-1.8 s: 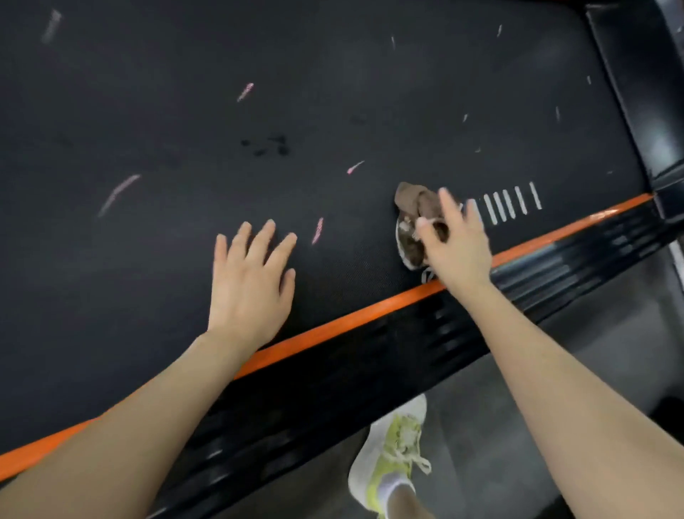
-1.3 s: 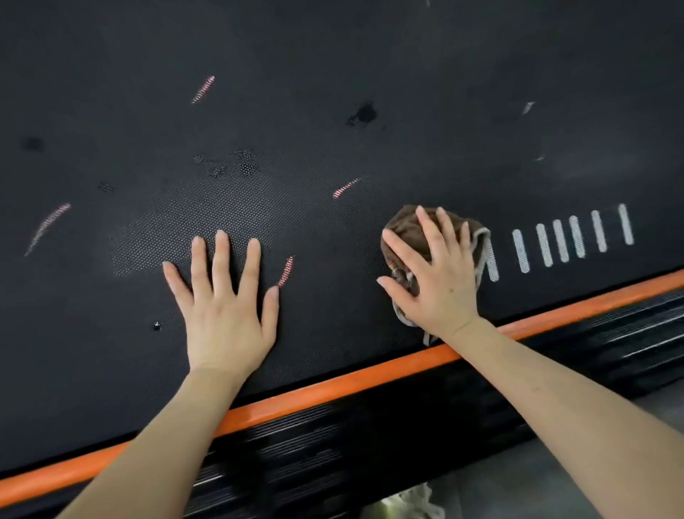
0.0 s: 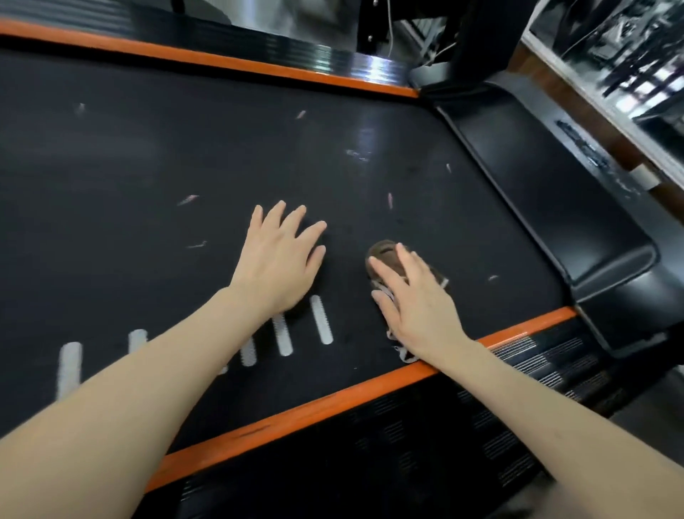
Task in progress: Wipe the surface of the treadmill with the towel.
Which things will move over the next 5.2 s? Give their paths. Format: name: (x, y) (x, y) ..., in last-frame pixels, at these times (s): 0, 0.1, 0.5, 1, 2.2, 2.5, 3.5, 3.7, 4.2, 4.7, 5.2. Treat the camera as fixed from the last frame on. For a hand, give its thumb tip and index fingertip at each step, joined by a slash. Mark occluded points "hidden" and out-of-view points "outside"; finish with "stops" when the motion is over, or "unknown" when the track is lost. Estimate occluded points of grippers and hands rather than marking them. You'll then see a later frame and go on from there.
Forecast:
brown towel with white trim: (399, 278) (411, 273) (510, 251) (472, 256) (508, 249) (516, 263) (499, 259) (515, 226) (510, 228) (488, 195) (475, 177)
left hand: (322, 239)/(323, 210) (335, 237)/(334, 209) (344, 239)/(331, 220) (342, 238)/(331, 217) (385, 200)/(371, 182) (383, 199)/(368, 182) (381, 200)/(367, 185) (379, 201)/(366, 184) (372, 167)/(364, 154) (375, 168)/(364, 156) (373, 171)/(361, 162)
right hand: (372, 292)/(373, 263) (403, 287)/(394, 272) (505, 256)/(501, 242) (468, 273)/(458, 257) (495, 253)/(487, 248) (504, 271)/(494, 264) (467, 254)/(460, 246) (488, 219)/(485, 212) (486, 218)/(486, 209) (459, 184)/(463, 181) (452, 154)/(453, 152)

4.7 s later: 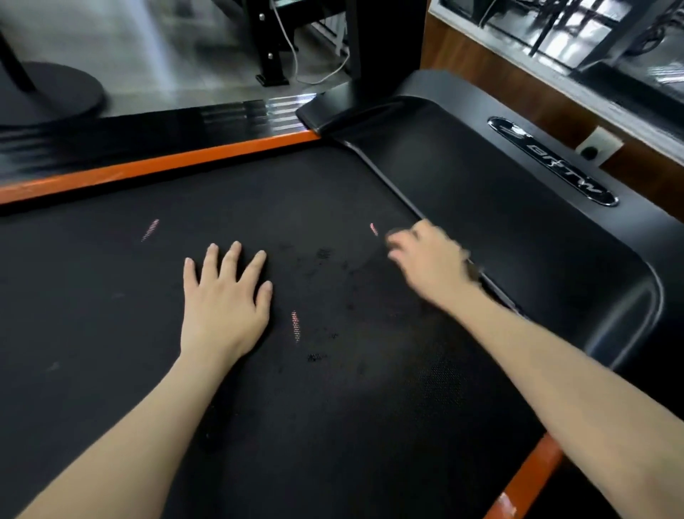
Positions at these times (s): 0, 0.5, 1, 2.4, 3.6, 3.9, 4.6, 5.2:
brown towel with white trim: (430, 255) (410, 230) (409, 232) (412, 243) (332, 206) (352, 173) (301, 185) (338, 164)
left hand: (266, 279)/(255, 253) (266, 282)/(256, 261) (266, 282)/(255, 263) (261, 251)/(258, 230) (254, 253)/(246, 238) stops
right hand: (390, 250)/(396, 240) (373, 209)/(376, 203) (358, 204)/(365, 202) (377, 241)/(372, 244) (294, 206)/(288, 194) (321, 167)/(336, 143) (280, 196)/(275, 178) (316, 157)/(313, 148)

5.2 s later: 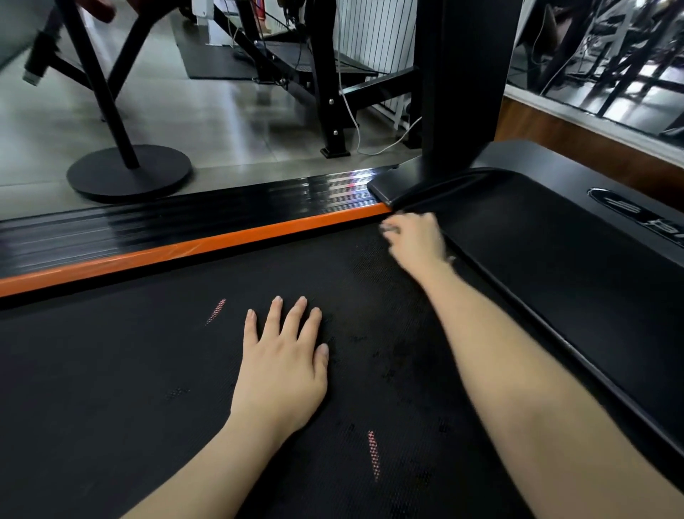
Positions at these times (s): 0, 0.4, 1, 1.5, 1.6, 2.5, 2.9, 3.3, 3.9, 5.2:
brown towel with white trim: (411, 238) (406, 290) (454, 459) (556, 512) (547, 492) outside outside outside (419, 439) (390, 358)
left hand: (321, 343)/(310, 321) (325, 341)/(317, 299) (322, 337)/(315, 301) (318, 336)/(310, 302) (321, 337)/(313, 302) outside/(250, 493) outside/(250, 495) outside/(250, 500) outside/(251, 501) (226, 412)/(221, 372)
right hand: (388, 231)/(384, 220) (380, 283)/(373, 274) (417, 476)/(400, 449) (510, 514)/(486, 482) (514, 487)/(493, 456) outside/(549, 492) outside/(406, 514) outside (369, 417)/(371, 394) (350, 346)/(350, 335)

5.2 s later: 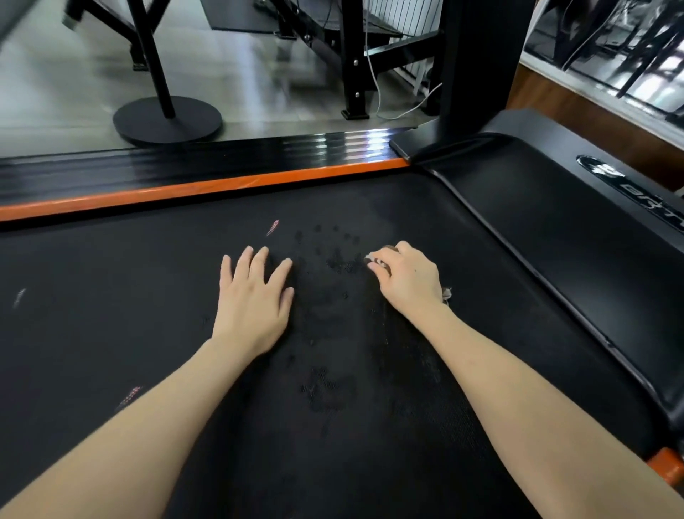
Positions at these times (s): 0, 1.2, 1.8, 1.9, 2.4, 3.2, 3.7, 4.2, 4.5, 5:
brown towel with white trim: (401, 270) (382, 230) (376, 221) (370, 224) (341, 228) (348, 205) (348, 198) (347, 192) (319, 225) (310, 219)
left hand: (289, 287)/(279, 269) (286, 279)/(267, 259) (284, 283)/(267, 268) (283, 284)/(266, 268) (283, 283)/(267, 268) (282, 285)/(267, 270) (283, 285)/(267, 269) (283, 285)/(269, 270) (283, 284)/(267, 270) (282, 274)/(268, 245)
right hand: (372, 259)/(372, 254) (352, 218)/(353, 215) (351, 214)/(359, 195) (348, 241)/(349, 202) (326, 236)/(316, 228) (327, 207)/(321, 207) (325, 190)/(332, 177) (320, 181)/(326, 182) (294, 224)/(292, 219) (284, 213)/(288, 212)

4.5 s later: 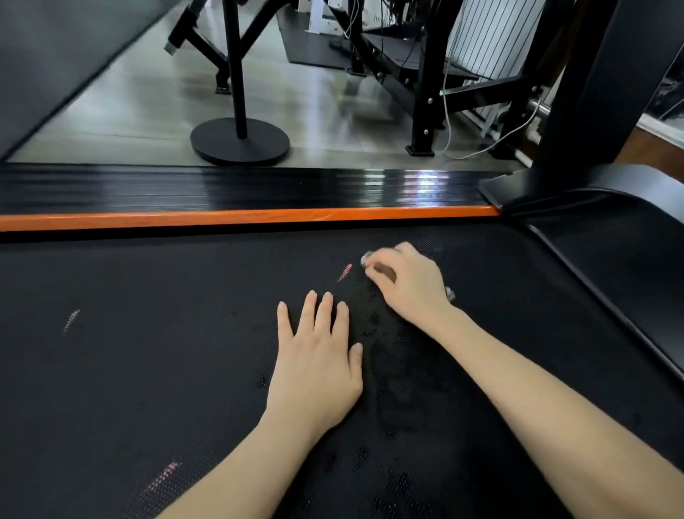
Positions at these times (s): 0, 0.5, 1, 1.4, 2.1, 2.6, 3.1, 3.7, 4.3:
brown towel with white trim: (398, 274) (388, 266) (384, 269) (370, 262) (377, 311) (365, 287) (345, 245) (358, 391) outside
left hand: (354, 344)/(333, 319) (356, 332)/(340, 292) (275, 306)/(265, 271) (271, 313)/(265, 276) stops
right hand: (369, 269)/(366, 262) (359, 254)/(362, 254) (352, 248)/(358, 249) (340, 249)/(343, 250) (342, 301)/(345, 302) (331, 281)/(334, 281) (325, 220)/(329, 222) (313, 418)/(321, 371) outside

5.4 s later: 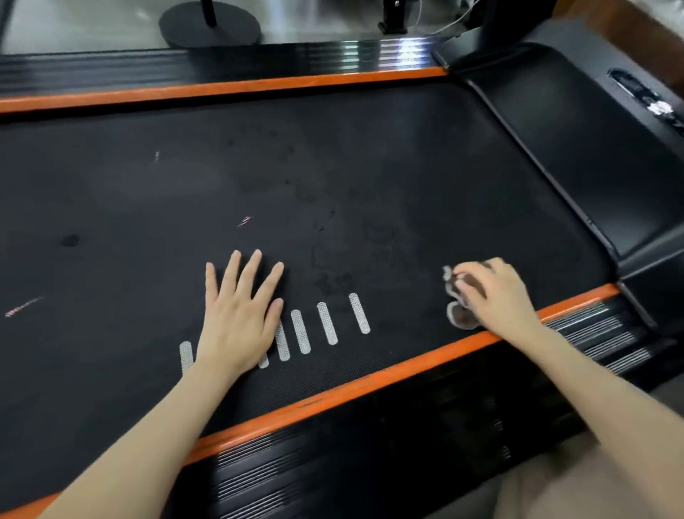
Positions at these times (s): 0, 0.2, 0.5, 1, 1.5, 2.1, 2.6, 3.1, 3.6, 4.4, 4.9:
brown towel with white trim: (468, 293) (411, 310) (423, 297) (381, 246) (395, 181) (335, 188) (308, 171) (300, 136) (304, 122) (265, 110) (266, 188)
left hand: (279, 297)/(275, 269) (280, 296)/(277, 268) (278, 298)/(275, 271) (276, 289)/(270, 267) (208, 215)/(200, 200) (206, 215)/(203, 201) (206, 210)/(201, 198) (186, 175)/(181, 155) (188, 179)/(183, 164) (186, 177)/(182, 159) (185, 177)/(182, 155)
right hand: (454, 278)/(451, 271) (383, 309)/(375, 301) (414, 281)/(405, 278) (361, 242)/(361, 238) (386, 168)/(386, 166) (306, 184)/(310, 184) (281, 162)/(286, 165) (275, 125)/(280, 126) (278, 107)/(286, 108) (242, 97)/(250, 98) (239, 186)/(244, 184)

